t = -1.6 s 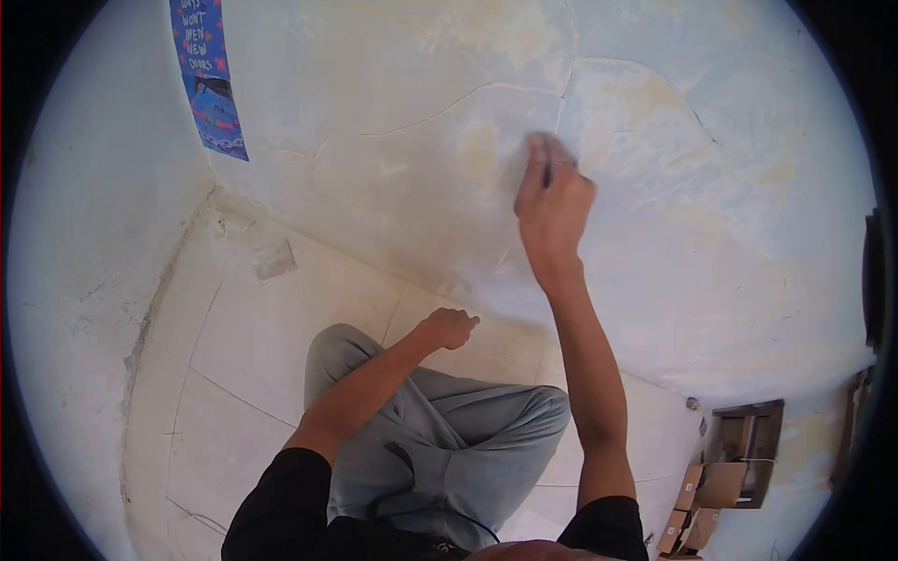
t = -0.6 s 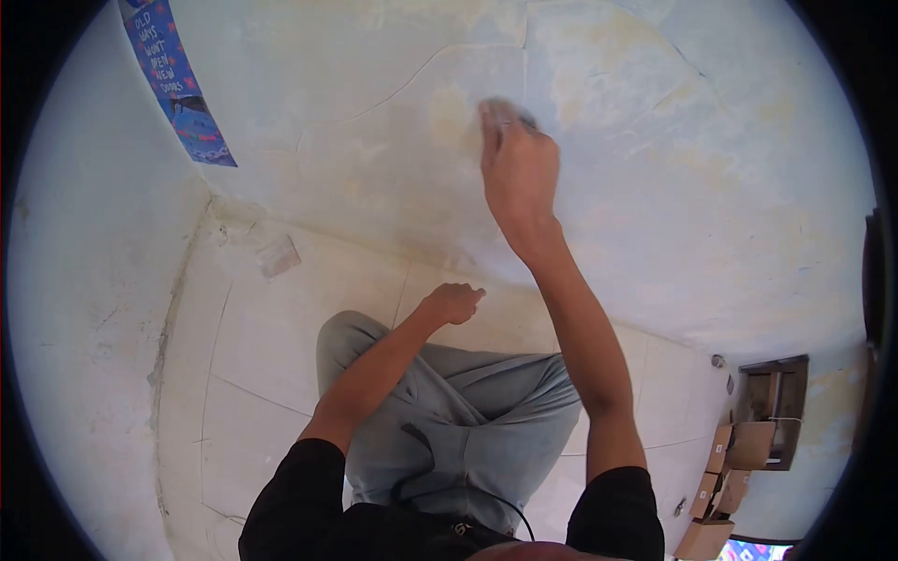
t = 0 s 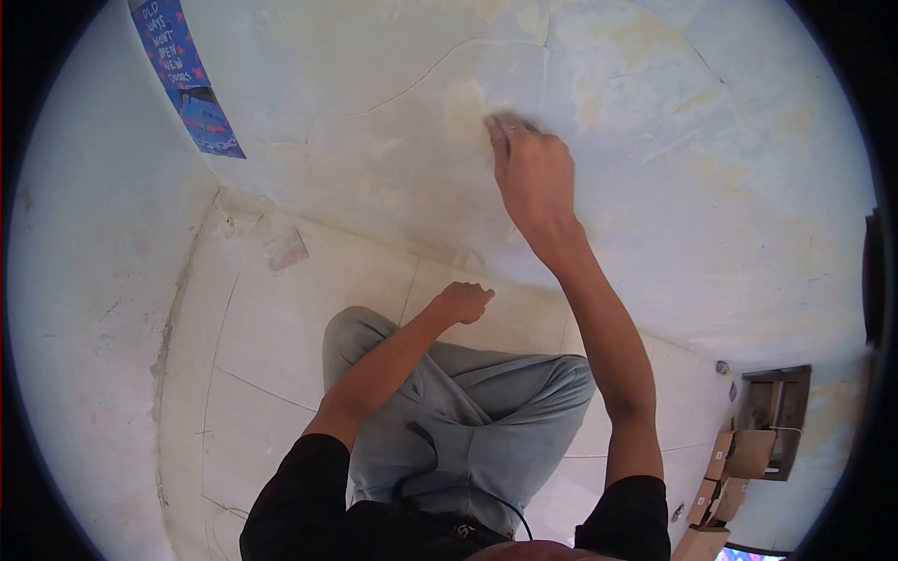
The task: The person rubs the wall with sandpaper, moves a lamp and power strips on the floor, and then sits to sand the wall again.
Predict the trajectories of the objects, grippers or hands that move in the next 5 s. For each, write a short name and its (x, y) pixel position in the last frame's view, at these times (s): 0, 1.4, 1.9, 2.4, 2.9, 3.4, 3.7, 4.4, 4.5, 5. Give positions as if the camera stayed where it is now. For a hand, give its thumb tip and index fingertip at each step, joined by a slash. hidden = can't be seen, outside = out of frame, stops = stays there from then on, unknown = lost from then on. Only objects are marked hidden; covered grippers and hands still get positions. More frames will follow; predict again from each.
small dark sandpaper piece: (518, 126) (514, 128) (512, 128) (518, 122) (537, 115) (549, 111) (510, 131) (514, 130) (522, 123) (535, 112)
right hand: (500, 123)/(503, 126) (500, 130)/(499, 125) (496, 128)/(496, 124) (502, 123)/(502, 121) (504, 117)/(508, 121) (527, 111)/(527, 111) (492, 127)/(497, 131) (496, 130)/(496, 124) (509, 125)/(507, 118) (518, 108)/(519, 109)

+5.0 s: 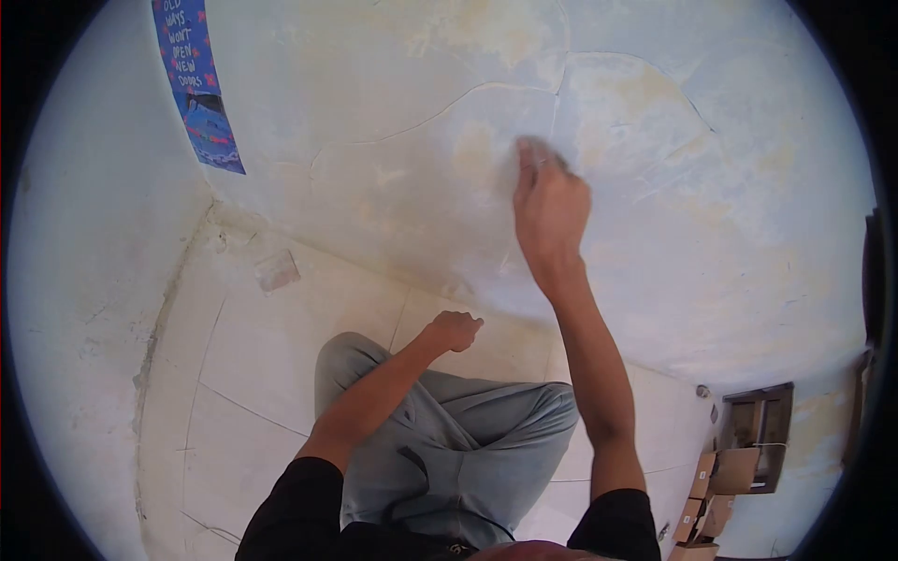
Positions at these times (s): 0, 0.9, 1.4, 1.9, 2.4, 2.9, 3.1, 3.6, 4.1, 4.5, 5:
small dark sandpaper piece: (542, 154) (530, 158) (539, 161) (547, 159) (530, 156) (517, 134) (539, 180) (533, 169) (526, 153) (520, 141) (527, 158)
right hand: (527, 150)/(526, 150) (512, 151)/(514, 158) (521, 154)/(522, 154) (528, 150)/(530, 152) (513, 150)/(516, 152) (501, 136)/(506, 137) (520, 172)/(525, 172) (512, 163)/(517, 164) (507, 148)/(510, 144) (502, 141)/(505, 136) (508, 149)/(508, 142)

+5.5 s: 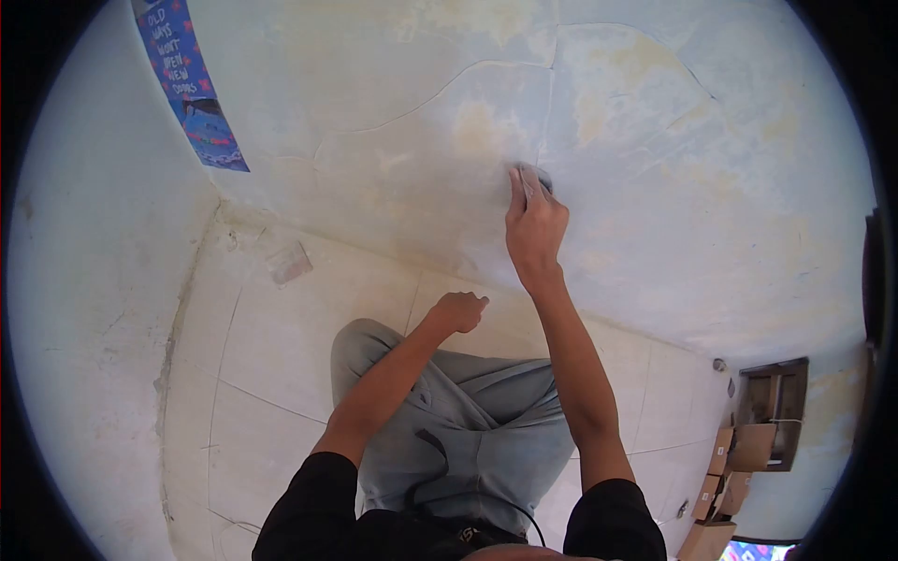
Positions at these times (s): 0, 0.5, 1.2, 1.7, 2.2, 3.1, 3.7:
small dark sandpaper piece: (532, 178) (525, 170) (528, 158) (539, 171) (539, 186) (530, 149) (534, 183)
right hand: (515, 167)/(517, 165) (507, 161)/(511, 156) (512, 157)/(513, 146) (524, 167)/(525, 160) (519, 179)/(526, 180) (512, 141)/(515, 136) (518, 169)/(520, 170)

